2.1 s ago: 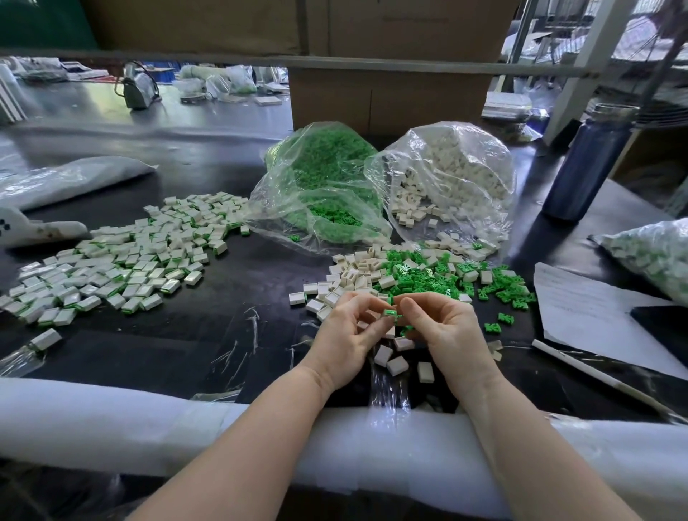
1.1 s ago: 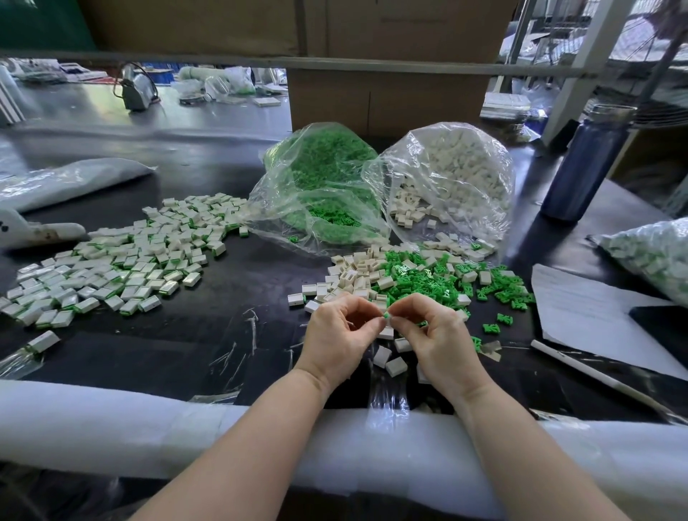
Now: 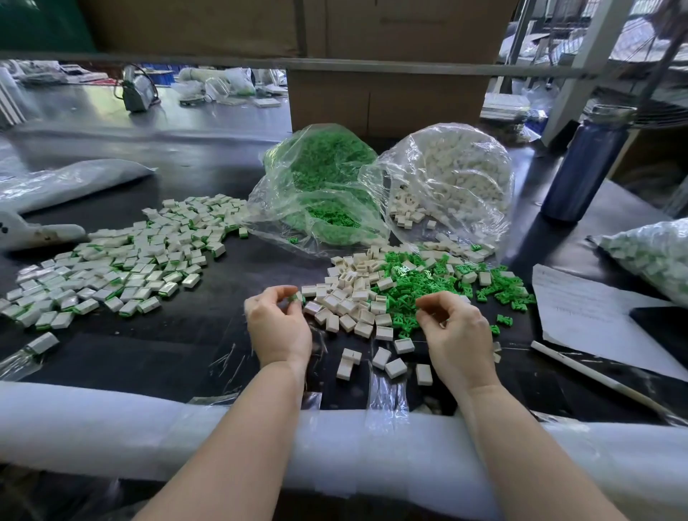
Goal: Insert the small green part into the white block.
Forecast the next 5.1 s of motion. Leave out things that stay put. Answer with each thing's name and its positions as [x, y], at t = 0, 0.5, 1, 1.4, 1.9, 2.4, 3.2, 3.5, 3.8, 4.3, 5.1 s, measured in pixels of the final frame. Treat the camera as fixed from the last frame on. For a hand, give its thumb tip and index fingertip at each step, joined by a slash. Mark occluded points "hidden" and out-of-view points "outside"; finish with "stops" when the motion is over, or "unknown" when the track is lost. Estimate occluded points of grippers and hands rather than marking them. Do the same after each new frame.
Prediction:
small green part: [294, 298] [281, 313] stops
white block: hidden hidden hidden [364, 329] [370, 320] [376, 311] [361, 304] [367, 308] [376, 313] [364, 303] [385, 318]
left hand: [292, 293]/[296, 285] [346, 308]/[345, 296] [366, 340]/[376, 337] [375, 331]/[382, 326] [432, 371]/[438, 357] [385, 320]/[382, 310] [367, 310]/[364, 298] [376, 312]/[385, 301] [382, 321]/[382, 306] [374, 307]/[374, 299] [386, 316]/[386, 313]
right hand: [418, 308]/[414, 302] [405, 315]/[402, 308] [397, 311]/[396, 304] [412, 304]/[409, 302] [424, 296]/[420, 295] [402, 306]/[403, 300] [405, 308]/[402, 299] [397, 311]/[397, 305] [392, 312]/[393, 304] [391, 314]/[390, 310] [390, 318]/[389, 312]

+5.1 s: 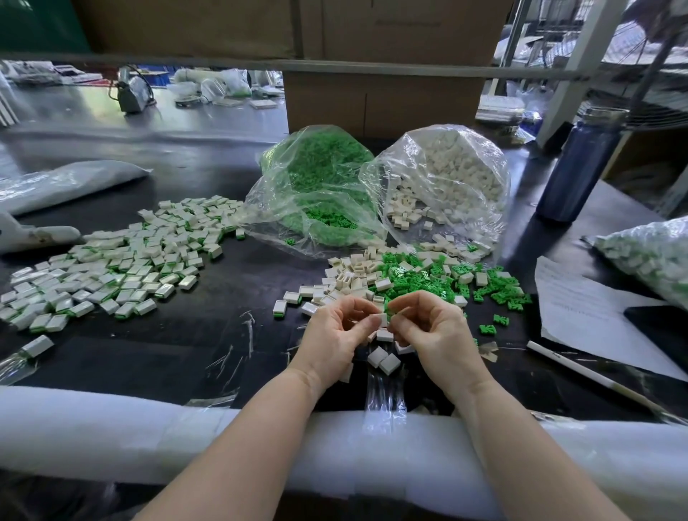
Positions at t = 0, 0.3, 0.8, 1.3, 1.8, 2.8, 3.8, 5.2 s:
white block: [383, 319] [383, 325] [383, 338] [381, 321] [376, 310] [385, 332] [380, 321] [385, 327]
small green part: [389, 315] [387, 322] [386, 337] [386, 321] hidden hidden [386, 321] hidden
left hand: [383, 317]/[383, 314] [382, 325]/[386, 323] [384, 335]/[387, 330] [380, 319]/[384, 315] [374, 309]/[379, 314] [381, 327]/[384, 323] [377, 319]/[381, 316] [386, 321]/[392, 313]
right hand: [387, 318]/[386, 313] [385, 330]/[390, 323] [382, 340]/[389, 332] [385, 315]/[381, 314] [388, 318]/[382, 309] [387, 325]/[388, 333] [396, 312]/[386, 316] [385, 314]/[389, 327]

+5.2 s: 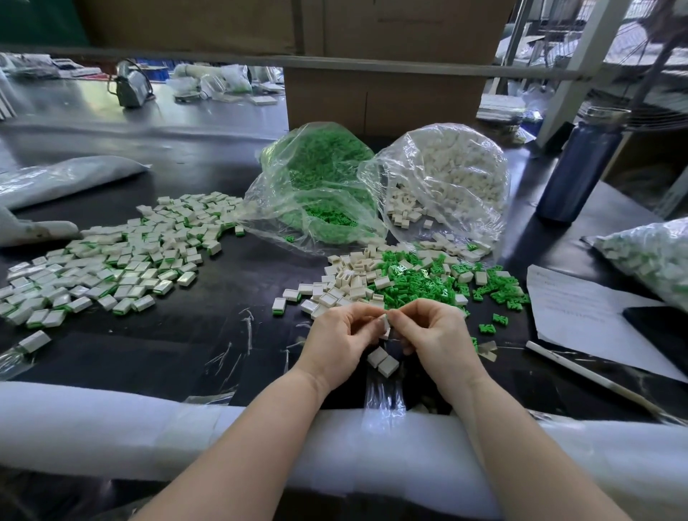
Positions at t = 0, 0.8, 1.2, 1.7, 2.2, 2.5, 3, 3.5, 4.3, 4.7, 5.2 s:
left hand: [386, 320]/[392, 312] [392, 325]/[397, 317] [390, 333]/[401, 325] [387, 332]/[399, 326] stops
right hand: [385, 313]/[389, 326] [381, 315]/[371, 330] [377, 323]/[368, 328] [376, 321]/[368, 329] stops

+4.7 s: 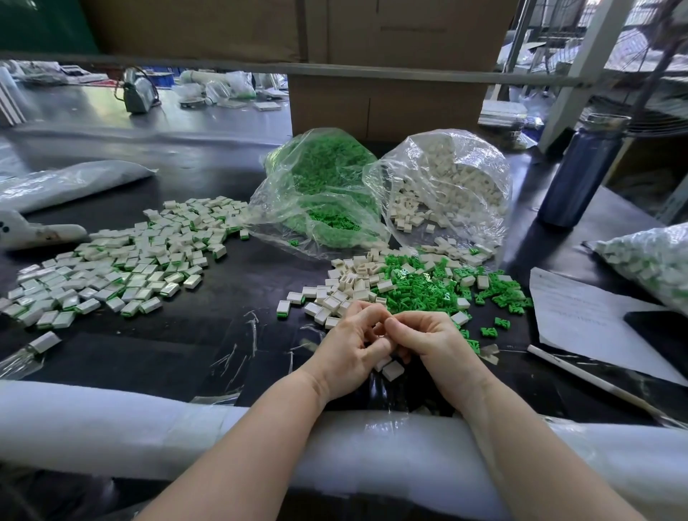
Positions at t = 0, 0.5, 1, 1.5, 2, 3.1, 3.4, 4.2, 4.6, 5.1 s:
white block: [381, 333] [381, 334] [384, 322] [355, 301] [305, 300] hidden hidden hidden hidden hidden
left hand: [388, 336]/[397, 331] [390, 340]/[399, 330] [393, 323]/[391, 320] [366, 304]/[369, 294] [308, 302]/[300, 287] [364, 327]/[372, 325] [370, 336]/[380, 329] [377, 329]/[385, 319] [374, 320]/[375, 315] [379, 327]/[389, 320]
right hand: [381, 322]/[371, 334] [382, 323]/[373, 336] [390, 318]/[389, 315] [398, 309]/[400, 315] [410, 317]/[407, 317] [407, 319]/[380, 298] [398, 318]/[398, 315] [397, 318]/[398, 316] [389, 323]/[386, 319] [384, 327]/[384, 324]

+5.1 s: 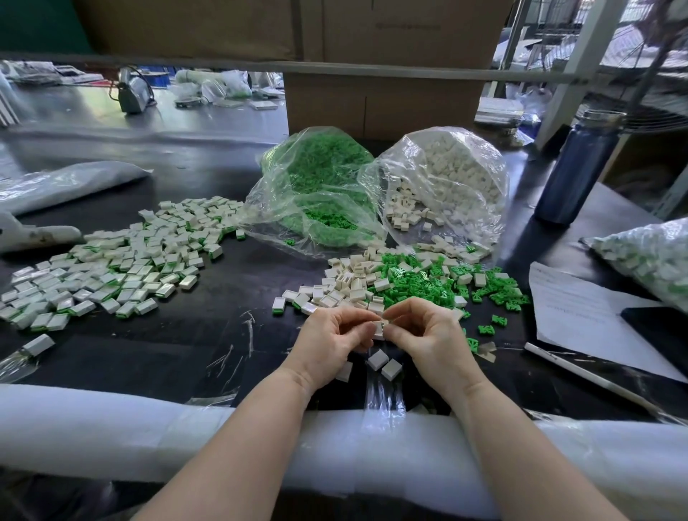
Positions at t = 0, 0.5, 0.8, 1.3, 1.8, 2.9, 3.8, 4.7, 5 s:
white block: [380, 327] [380, 337] [383, 344] [377, 326] [379, 322] [377, 324] [377, 328] stops
left hand: [376, 326]/[385, 319] [379, 335]/[389, 330] [381, 341]/[389, 335] [383, 333]/[388, 317] [378, 321]/[381, 321] [384, 328]/[383, 314] [385, 328]/[385, 323] [391, 331]/[392, 325] [393, 333]/[397, 325]
right hand: [380, 326]/[380, 322] [382, 338]/[388, 329] [383, 349]/[389, 336] [380, 327]/[386, 324] [383, 321]/[384, 325] [385, 324]/[382, 321] [378, 322]/[385, 329] [380, 313]/[362, 323] [376, 323]/[367, 331]

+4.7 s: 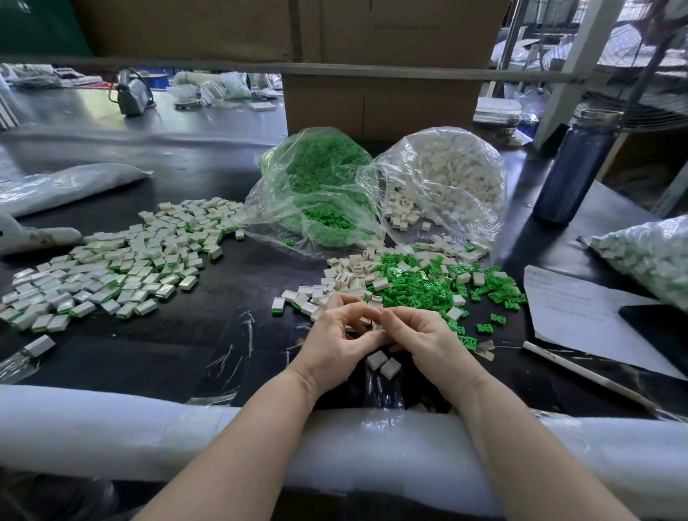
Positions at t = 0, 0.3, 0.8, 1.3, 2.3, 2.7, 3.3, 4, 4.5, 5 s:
white block: [373, 327] [372, 327] hidden hidden hidden hidden [376, 321] [298, 298] [289, 302] [279, 306]
white block: hidden hidden hidden hidden hidden hidden hidden [330, 322] [327, 320] [351, 322]
left hand: [390, 330]/[391, 324] [392, 332]/[396, 323] [385, 337]/[395, 329] [381, 336]/[393, 328] [382, 336]/[391, 328] [384, 330]/[393, 321] [382, 319]/[382, 316] [303, 303]/[289, 290] [328, 309]/[334, 292] [359, 316]/[365, 312]
right hand: [378, 312]/[361, 322] [374, 322]/[366, 330] [374, 322]/[366, 333] [374, 322]/[365, 334] [376, 320]/[365, 332] [375, 314]/[364, 330] [382, 314]/[384, 316] [406, 307]/[407, 313] stops

